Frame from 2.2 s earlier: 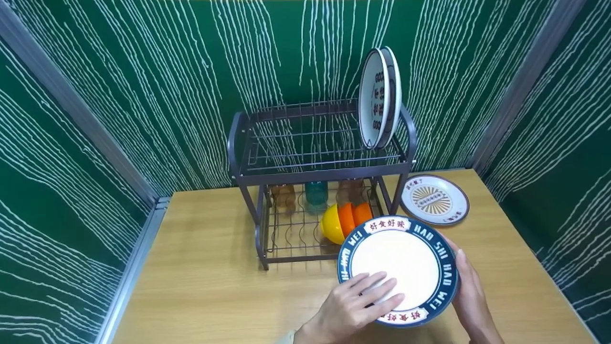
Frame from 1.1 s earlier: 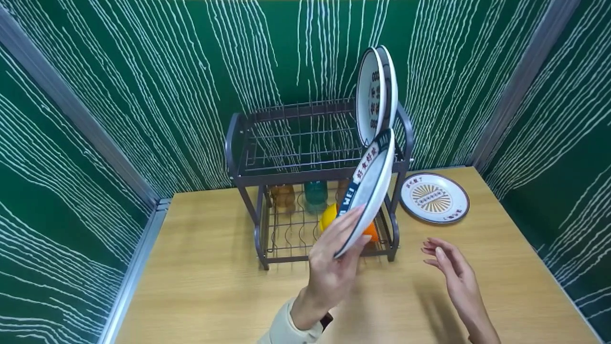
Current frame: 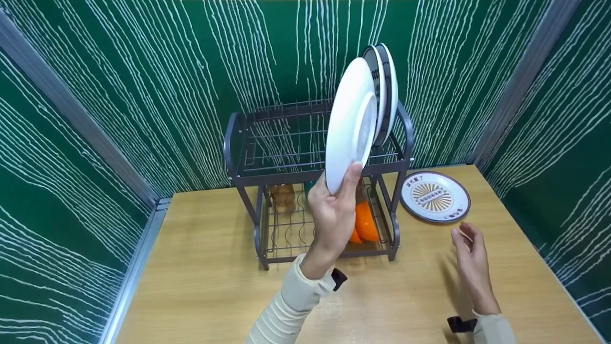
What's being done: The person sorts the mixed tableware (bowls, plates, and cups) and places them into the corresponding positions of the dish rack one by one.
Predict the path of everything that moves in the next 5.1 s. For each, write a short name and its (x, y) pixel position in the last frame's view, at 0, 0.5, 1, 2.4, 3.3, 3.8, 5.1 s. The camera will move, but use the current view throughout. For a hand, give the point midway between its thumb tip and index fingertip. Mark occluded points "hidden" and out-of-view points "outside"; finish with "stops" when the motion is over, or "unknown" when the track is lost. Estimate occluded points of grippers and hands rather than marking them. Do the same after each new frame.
white plate with dark blue lettered rim: (350, 124) (352, 106) (356, 98) (355, 87) (359, 88) (357, 87) (358, 97)
white plate with orange sunburst pattern: (435, 197) (435, 197) (435, 197) (434, 197) (434, 196) (439, 200) (456, 221)
left hand: (369, 163) (370, 141) (376, 123) (385, 95) (388, 89) (378, 91) (355, 151)
right hand: (474, 223) (471, 218) (475, 214) (471, 208) (470, 212) (483, 212) (514, 225)

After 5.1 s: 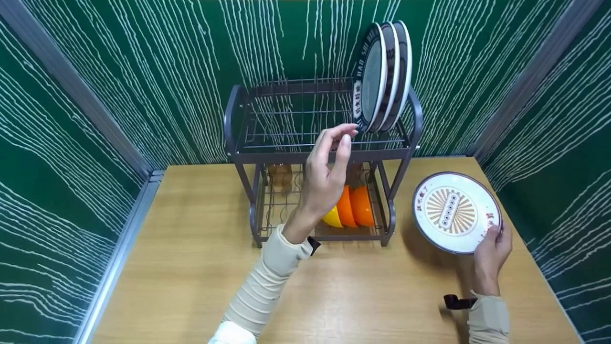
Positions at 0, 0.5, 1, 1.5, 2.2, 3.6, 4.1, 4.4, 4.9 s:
white plate with orange sunburst pattern: (456, 212) (455, 219) (444, 227) (430, 233) (408, 243) (395, 226) (379, 205) (366, 180) (353, 141)
left hand: (364, 135) (369, 170) (402, 212) (423, 248) (415, 273) (403, 260) (388, 238) (381, 217) (365, 181)
right hand: (510, 220) (511, 221) (506, 222) (490, 220) (469, 220) (451, 205) (429, 185) (418, 179) (411, 177)

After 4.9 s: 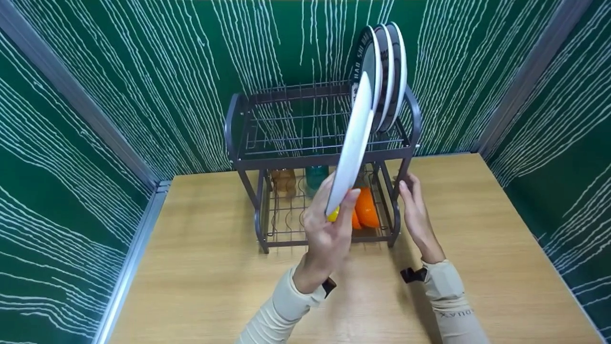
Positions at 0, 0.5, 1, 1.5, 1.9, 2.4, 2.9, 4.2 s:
white plate with orange sunburst pattern: (350, 143) (348, 111) (351, 93) (351, 80) (352, 74) stops
left hand: (364, 182) (366, 152) (370, 127) (372, 105) (376, 95) (383, 89) (387, 87) (376, 88)

